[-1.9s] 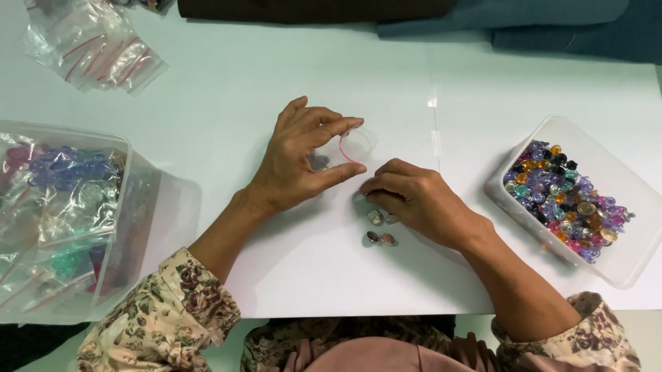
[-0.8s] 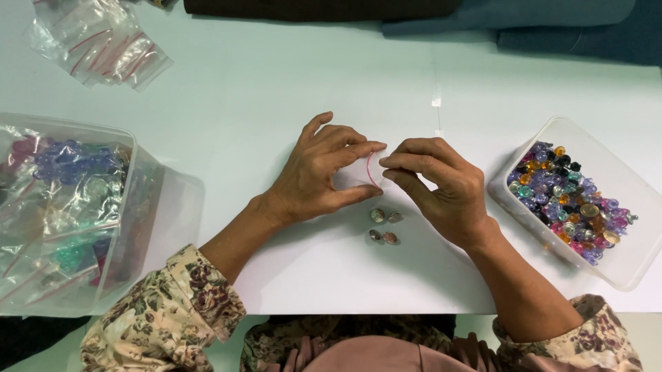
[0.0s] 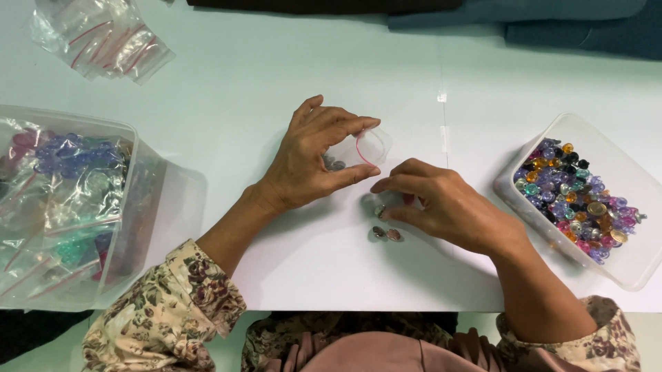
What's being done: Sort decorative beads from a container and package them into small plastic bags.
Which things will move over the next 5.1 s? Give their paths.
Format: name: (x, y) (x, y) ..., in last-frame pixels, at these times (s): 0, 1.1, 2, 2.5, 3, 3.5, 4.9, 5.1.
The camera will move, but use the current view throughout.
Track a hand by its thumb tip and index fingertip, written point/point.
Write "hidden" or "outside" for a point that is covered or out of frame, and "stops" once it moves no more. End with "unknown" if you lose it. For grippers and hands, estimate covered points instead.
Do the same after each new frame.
small clear zip bag with red seal: (359, 151) (362, 162) (363, 169) (363, 167) (356, 159) (358, 157) (370, 168) (373, 174)
silver button bead: (380, 210) (399, 175) (338, 178) (337, 176) (332, 171) hidden hidden hidden
silver button bead: hidden hidden (398, 169) (388, 186) hidden hidden hidden hidden
silver button bead: (378, 234) (378, 234) (378, 234) (378, 234) (378, 234) (378, 234) (378, 156) (380, 159)
coppery silver button bead: (394, 236) (394, 236) (394, 236) (394, 236) (394, 236) (394, 236) (414, 166) (414, 167)
left hand: (379, 173)/(376, 121) (380, 185)/(383, 135) (383, 194)/(386, 144) (381, 188)/(384, 139) (375, 181)/(377, 131) (379, 180)/(380, 129) (393, 193)/(394, 139) (395, 198)/(396, 145)
right hand: (390, 215)/(379, 190) (399, 183)/(392, 165) (396, 176)/(389, 158) (407, 171)/(401, 162) (391, 191)/(383, 185) (408, 168)/(401, 156) (416, 166)/(412, 151) (414, 167)/(411, 152)

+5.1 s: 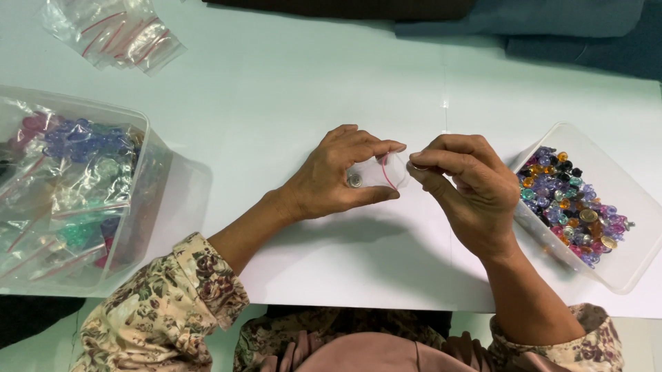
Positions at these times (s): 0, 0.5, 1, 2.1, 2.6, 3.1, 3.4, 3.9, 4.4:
small clear zip bag with red seal: (376, 173) (375, 171) (382, 159) (398, 142) (402, 133) (405, 151) (397, 149) (401, 149) (401, 154)
left hand: (397, 197)/(400, 146) (395, 198)/(400, 145) (385, 168)/(404, 136) (385, 179)/(390, 141) (384, 165)/(388, 145) (387, 167)/(395, 158) (382, 159)/(379, 155) (386, 166)/(377, 167) (391, 172)/(380, 171)
right hand: (417, 166)/(416, 151) (411, 170)/(409, 151) (393, 172)/(393, 142) (392, 170)/(398, 164) (397, 168)/(404, 167) (408, 152)/(405, 154) (389, 167)/(392, 157) (388, 165)/(393, 163) (408, 147)/(409, 149)

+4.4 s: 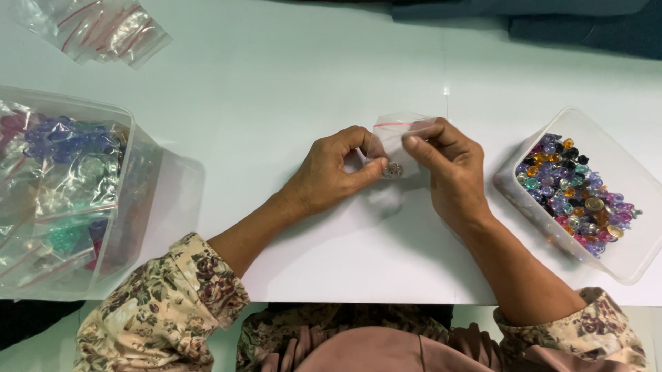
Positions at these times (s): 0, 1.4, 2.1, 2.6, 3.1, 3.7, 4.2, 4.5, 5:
small clear zip bag with red seal: (398, 145) (397, 146) (398, 149) (396, 154) (393, 165) (389, 168) (385, 166) (390, 156) (395, 149)
left hand: (389, 164)/(376, 163) (378, 150)/(376, 141) (385, 158)/(382, 157) (383, 161)/(380, 161) (385, 161)/(382, 158) (385, 166)/(381, 164) (371, 147)/(371, 147) (383, 163)/(376, 161) (379, 173)/(372, 165)
right hand: (406, 137)/(407, 139) (388, 156)/(394, 155) (404, 156)/(404, 147) (404, 157)/(405, 150) (392, 168)/(393, 156) (402, 163)/(400, 159) (375, 181)/(375, 172) (378, 175)/(377, 162) (381, 171)/(382, 167)

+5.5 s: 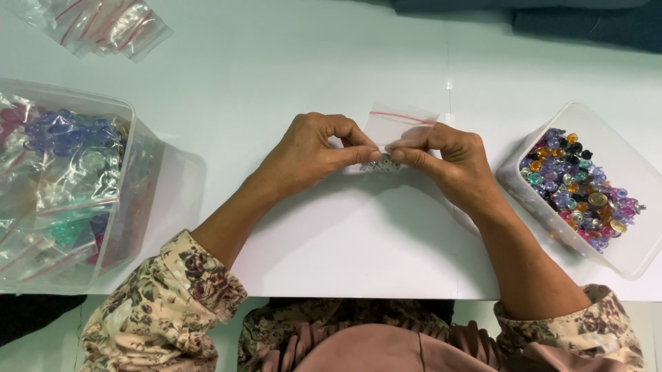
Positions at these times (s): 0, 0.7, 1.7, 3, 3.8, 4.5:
small clear zip bag with red seal: (396, 137) (393, 146) (393, 155) (360, 171) (40, 239) (67, 187)
left hand: (378, 157)/(377, 154) (383, 154)/(379, 158) (381, 147)/(380, 145) (359, 156)/(348, 151) outside (9, 169)/outside
right hand: (395, 155)/(393, 152) (400, 152)/(400, 151) (399, 154)/(399, 146) (367, 171)/(367, 171) (88, 215)/(90, 189) (102, 182)/(87, 149)

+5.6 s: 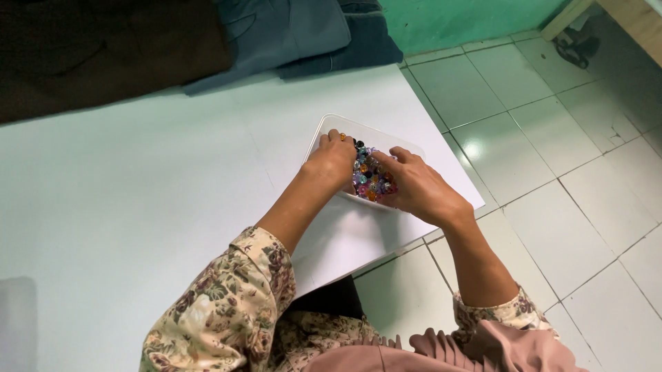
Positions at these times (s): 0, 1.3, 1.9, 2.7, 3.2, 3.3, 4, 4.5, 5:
left hand: (351, 195)/(344, 146) (344, 197)/(345, 167) (355, 189)/(352, 154) (344, 170)/(364, 161) (347, 205)/(348, 157) (349, 197)/(349, 160) (328, 163)/(363, 148) (327, 174)/(336, 179) (341, 162)/(348, 163)
right hand: (385, 205)/(373, 156) (388, 206)/(370, 169) (377, 185)/(367, 158) (384, 180)/(372, 159) (372, 194)/(365, 155) (369, 191)/(361, 156) (388, 168)/(373, 158) (373, 186)/(368, 176) (361, 192)/(361, 181)

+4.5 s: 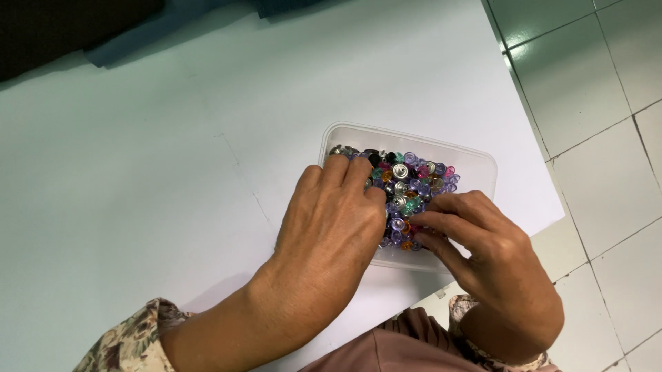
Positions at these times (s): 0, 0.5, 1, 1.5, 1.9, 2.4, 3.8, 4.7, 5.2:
amber bead: hidden hidden hidden (295, 229) (195, 234) hidden (171, 242) stops
amber bead: hidden hidden hidden (362, 240) (223, 243) (196, 226) (195, 232) stops
left hand: (349, 214)/(362, 221) (370, 181)/(381, 184) (363, 187)/(377, 201) (292, 243)/(301, 230) (182, 245)/(189, 234) (170, 233)/(178, 240) (354, 221)/(363, 235) (364, 217)/(362, 241) (303, 227)/(304, 246)
right hand: (421, 234)/(415, 219) (400, 236)/(401, 220) (399, 228)/(402, 218) (363, 244)/(368, 236) (230, 243)/(213, 243) (213, 231)/(195, 227) (423, 220)/(417, 212) (432, 236)/(434, 233) (369, 268)/(370, 273)

